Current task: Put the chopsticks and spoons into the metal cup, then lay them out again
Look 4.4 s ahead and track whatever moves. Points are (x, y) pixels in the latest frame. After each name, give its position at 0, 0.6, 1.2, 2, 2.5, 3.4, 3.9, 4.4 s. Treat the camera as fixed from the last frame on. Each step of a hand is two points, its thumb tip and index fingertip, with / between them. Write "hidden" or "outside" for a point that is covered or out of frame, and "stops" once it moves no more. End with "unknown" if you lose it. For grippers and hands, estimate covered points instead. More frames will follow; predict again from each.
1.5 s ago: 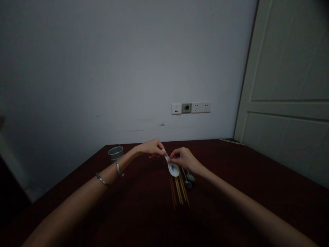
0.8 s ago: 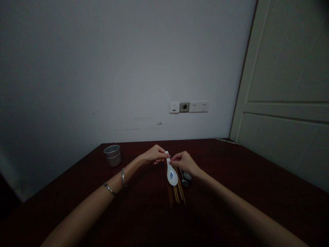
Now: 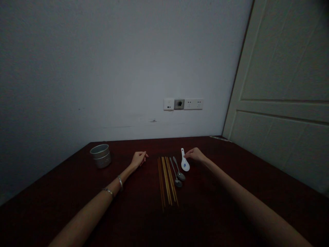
left hand: (146, 152)/(147, 157) (147, 154)/(147, 159) (146, 154)/(147, 159) (146, 154)/(147, 159) (146, 154)/(147, 160) (112, 137)/(114, 141) (91, 153)/(85, 146) unknown
right hand: (185, 156)/(185, 157) (182, 159)/(183, 160) (181, 161)/(183, 162) (181, 161)/(182, 163) (182, 158)/(183, 161) (195, 161)/(192, 157) stops

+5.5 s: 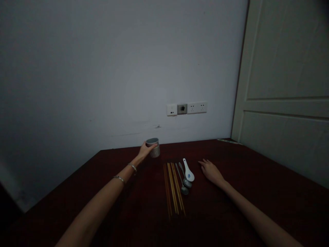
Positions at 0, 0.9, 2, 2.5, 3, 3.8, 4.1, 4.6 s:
metal cup: (154, 148) (170, 150) (168, 152) stops
pair of reddish-brown chopsticks: (167, 189) (167, 189) (167, 189) (167, 189) (167, 189) (168, 192) (166, 188) (172, 171)
left hand: (156, 145)/(152, 141) (173, 149)/(169, 144) (166, 151)/(160, 146) (160, 160)/(159, 162) (167, 170)/(163, 171) (169, 172)/(165, 172) (168, 167)/(164, 168) (172, 150)/(169, 154)
right hand: (202, 166)/(199, 161) (202, 166)/(199, 161) (202, 165)/(199, 161) (202, 166)/(199, 161) (202, 166)/(199, 161) (202, 166)/(199, 162) (204, 163)/(202, 159) (176, 156)/(175, 154)

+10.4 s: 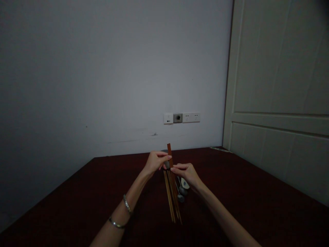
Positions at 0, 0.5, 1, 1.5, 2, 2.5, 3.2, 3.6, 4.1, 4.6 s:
pair of reddish-brown chopsticks: (172, 176) (172, 175) (172, 175) (172, 176) (172, 175) (167, 169) stops
left hand: (173, 156)/(171, 158) (172, 156)/(171, 158) (172, 156)/(171, 158) (172, 156)/(171, 158) (172, 155)/(171, 157) (168, 151)/(168, 152) (170, 155)/(169, 158) stops
right hand: (172, 170)/(170, 170) (172, 170)/(171, 170) (172, 169)/(170, 169) (172, 170)/(170, 170) (172, 169)/(169, 167) (176, 146)/(173, 140) (167, 146)/(165, 141) (166, 145)/(165, 144) (166, 145)/(165, 144) (168, 145)/(166, 141)

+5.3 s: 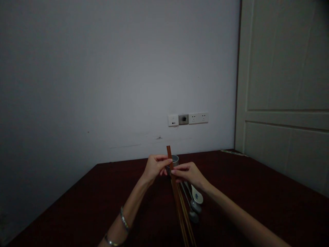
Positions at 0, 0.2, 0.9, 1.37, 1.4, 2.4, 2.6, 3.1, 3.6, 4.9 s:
pair of reddish-brown chopsticks: (174, 181) (173, 177) (167, 159) (166, 130) (166, 131) (166, 149) (166, 149) (166, 149) (166, 149) (170, 154)
left hand: (174, 160)/(174, 163) (174, 159)/(173, 162) (164, 154)/(166, 154) (150, 158)/(153, 161) (150, 158)/(153, 162) (149, 167)/(152, 171) (150, 167)/(152, 170) (149, 168)/(152, 171) (149, 169)/(152, 171) (152, 170)/(153, 174)
right hand: (172, 172)/(170, 173) (171, 172)/(170, 173) (169, 164)/(169, 166) (170, 130)/(170, 131) (170, 131)/(170, 132) (167, 150)/(167, 151) (167, 151)/(168, 151) (167, 151)/(167, 153) (168, 153)/(168, 152) (208, 180)/(206, 174)

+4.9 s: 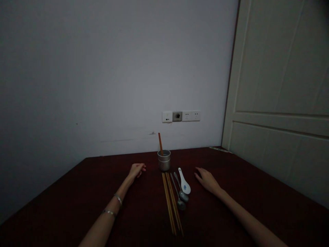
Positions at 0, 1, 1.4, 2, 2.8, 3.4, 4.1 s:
pair of light bamboo chopsticks: (169, 202) (169, 202) (168, 202) (164, 193) (168, 173) stops
left hand: (144, 164)/(145, 168) (166, 179)/(163, 180) (167, 180)/(164, 180) (166, 167)/(165, 170) (169, 153)/(166, 156) (172, 150)/(171, 151) (172, 151)/(170, 152)
right hand: (196, 174)/(195, 168) (196, 173)/(195, 171) (196, 173)/(195, 171) (196, 169)/(194, 166) (168, 164)/(163, 162) (171, 161)/(167, 163) (170, 163)/(164, 165)

